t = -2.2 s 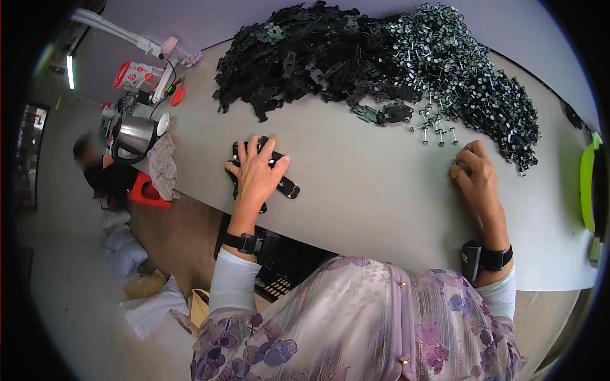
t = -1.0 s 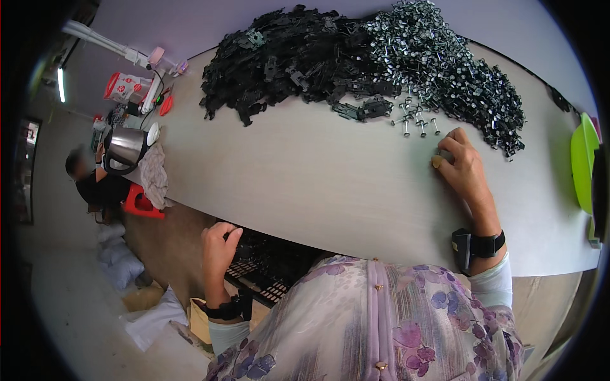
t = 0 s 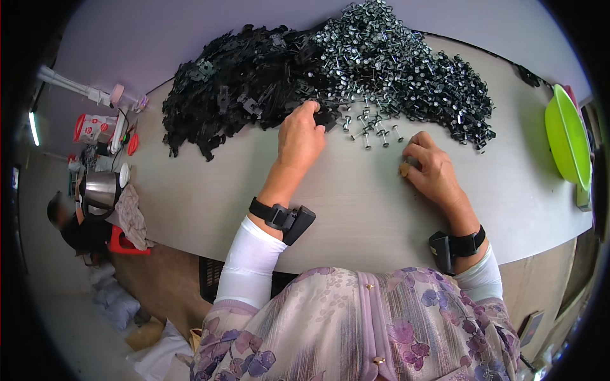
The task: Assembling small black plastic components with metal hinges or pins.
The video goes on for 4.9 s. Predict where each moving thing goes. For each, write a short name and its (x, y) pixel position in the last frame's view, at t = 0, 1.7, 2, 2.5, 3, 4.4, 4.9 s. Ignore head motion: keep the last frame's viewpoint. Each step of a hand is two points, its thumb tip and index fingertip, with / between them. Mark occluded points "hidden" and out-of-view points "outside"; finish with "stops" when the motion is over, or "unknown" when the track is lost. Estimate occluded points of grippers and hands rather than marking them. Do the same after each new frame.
black plastic chassis: hidden (378, 177) (377, 180) (345, 150) (370, 171) (360, 178) (272, 178)
metal axle with wheels: hidden (391, 177) (388, 181) (352, 149) (377, 172) hidden hidden
axle with black gearbox: hidden hidden hidden (456, 140) (425, 162) (363, 177) hidden
left hand: (320, 125)/(317, 117) (376, 163)/(381, 174) (376, 165)/(381, 174) (337, 140)/(344, 140) (367, 156)/(372, 161) (372, 184)/(357, 184) (278, 168)/(265, 160)
right hand: (406, 168)/(408, 157) (395, 190)/(395, 182) (389, 196)/(392, 190) (462, 144)/(455, 130) (420, 161)/(431, 163) (383, 195)/(372, 179) (405, 152)/(403, 146)

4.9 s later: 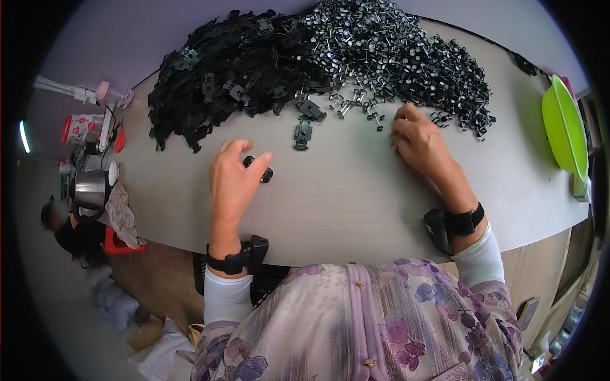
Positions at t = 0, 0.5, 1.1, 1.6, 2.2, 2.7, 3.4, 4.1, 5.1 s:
black plastic chassis: (302, 133) (312, 149) (365, 163) (368, 167) (365, 160) (368, 163) (367, 167) (341, 180) (257, 189)
axle with black gearbox: hidden hidden hidden (433, 119) (423, 137) (374, 161) (371, 168) hidden hidden
left hand: (264, 158)/(250, 150) (318, 150)/(314, 136) (360, 156)/(368, 157) (359, 159)/(369, 162) (354, 144)/(369, 149) (354, 145)/(376, 154) (364, 157)/(366, 172) (350, 178)/(338, 178) (308, 123)/(315, 116)
right hand: (398, 137)/(395, 131) (397, 152)/(398, 144) (382, 177)/(383, 171) (378, 183)/(381, 178) (428, 135)/(426, 130) (387, 171)/(382, 164) (377, 180)/(382, 177) (371, 178)/(360, 162) (374, 135)/(371, 128)

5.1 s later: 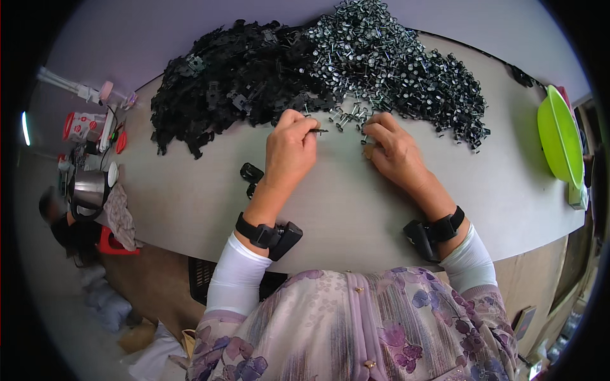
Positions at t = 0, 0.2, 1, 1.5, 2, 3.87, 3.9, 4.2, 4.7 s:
black plastic chassis: (315, 130) (327, 148) (344, 165) (357, 177) (359, 181) (361, 183) (361, 182) (361, 184) (357, 192)
metal axle with wheels: (365, 136) (368, 140) (380, 156) (370, 176) (367, 183) hidden hidden hidden hidden
axle with black gearbox: hidden hidden hidden hidden (440, 135) (366, 183) (366, 183) (366, 183) hidden
left hand: (310, 134)/(317, 127) (325, 144)/(323, 147) (349, 164)/(349, 161) (351, 165)/(357, 171) (358, 170)/(362, 171) (356, 167)/(363, 180) (357, 167)/(364, 180) (360, 170)/(362, 186) (353, 172)/(355, 185)
right hand: (373, 147)/(370, 140) (370, 144)/(366, 136) (383, 162)/(380, 149) (370, 191)/(374, 187) (431, 141)/(430, 133) (377, 191)/(374, 185) (377, 191)/(374, 185) (372, 191)/(371, 189) (369, 191)/(362, 178)

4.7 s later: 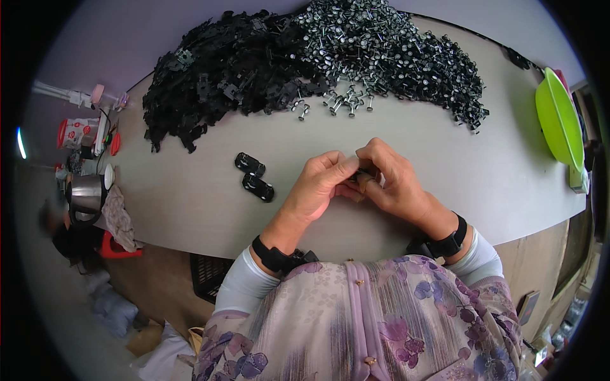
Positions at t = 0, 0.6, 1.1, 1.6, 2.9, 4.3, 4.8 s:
black plastic chassis: (258, 188) (223, 179) (208, 194) stops
black plastic chassis: (356, 176) (249, 190) hidden hidden (240, 198) stops
bunch of black plastic plates: hidden hidden (252, 77) (273, 132) (284, 127) stops
black plastic chassis: hidden hidden hidden hidden (294, 129) (360, 164) (361, 163)
metal axle with wheels: hidden hidden hidden hidden (339, 151) (371, 169) (375, 161)
left hand: (352, 157)/(354, 170) (246, 194)/(232, 203) (284, 110)/(273, 77) (279, 104)/(274, 99) (284, 109)/(297, 109) (360, 152)/(366, 132) (367, 169)/(363, 163)
right hand: (369, 176)/(361, 162) (382, 158)/(378, 155) (378, 157)/(377, 153) (375, 153)/(372, 148) (351, 148)/(347, 136) (379, 185)/(379, 176) (383, 173)/(382, 163)

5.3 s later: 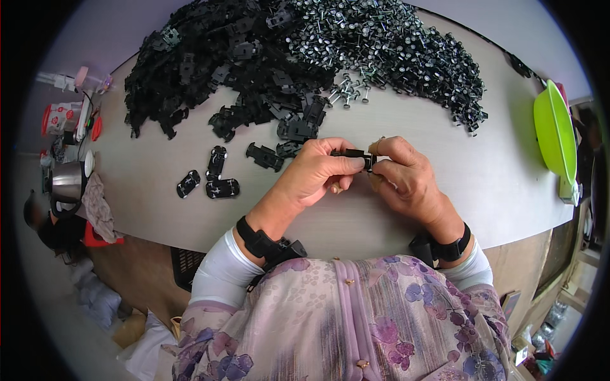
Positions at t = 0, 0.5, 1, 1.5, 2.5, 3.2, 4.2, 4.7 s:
black plastic chassis: (356, 159) (357, 162) (345, 150) (366, 169) (356, 163) (229, 187) stops
black plastic chassis: (265, 156) (265, 156) (265, 156) (265, 156) (265, 156) (265, 156) (353, 155) (356, 158)
metal axle with wheels: (370, 162) (363, 156) (357, 150) (378, 170) hidden hidden hidden hidden
axle with black gearbox: hidden hidden hidden (402, 117) (361, 162) hidden hidden hidden
metal axle with wheels: hidden hidden hidden hidden hidden (338, 154) (364, 153) (368, 157)
left hand: (361, 160)/(359, 161) (354, 148)/(360, 153) (350, 144)/(356, 142) (363, 154)/(372, 159) (352, 152)/(352, 165) (223, 188)/(211, 182) (361, 171)/(360, 144) (356, 157)/(358, 151)
right hand: (377, 176)/(379, 172) (371, 177)/(374, 176) (412, 107)/(406, 93) (412, 120)/(406, 112) (367, 174)/(372, 171) (365, 141)/(368, 135) (373, 164)/(374, 150) (375, 170)/(375, 159)

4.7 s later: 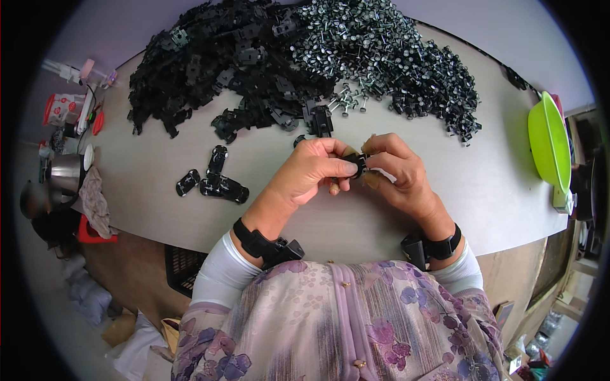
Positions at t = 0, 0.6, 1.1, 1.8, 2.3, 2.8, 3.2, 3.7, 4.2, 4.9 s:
black plastic chassis: (353, 164) (357, 167) (358, 176) (357, 177) (366, 188) (355, 165) (352, 162) (347, 168) (353, 164) (354, 169)
metal axle with wheels: (364, 164) (367, 169) (370, 175) (369, 176) (375, 190) (365, 165) (361, 164) hidden hidden hidden
axle with black gearbox: hidden hidden hidden hidden hidden (393, 123) (376, 143) (365, 161) (359, 163) (357, 169)
left hand: (353, 163)/(355, 158) (352, 154)/(356, 160) (352, 162)/(358, 168) (349, 159)/(359, 164) (365, 174)/(367, 182) (353, 154)/(359, 154) (347, 148)/(353, 150) (340, 147)/(349, 149) (344, 149)/(356, 156) (350, 156)/(349, 168)
right hand: (370, 176)/(370, 166) (367, 182)/(377, 179) (371, 188)/(381, 186) (370, 191)/(381, 189) (398, 133)/(401, 120) (405, 131)/(405, 124) (382, 141)/(379, 138) (385, 160)/(375, 156) (369, 172)/(366, 164) (366, 178)/(368, 176)

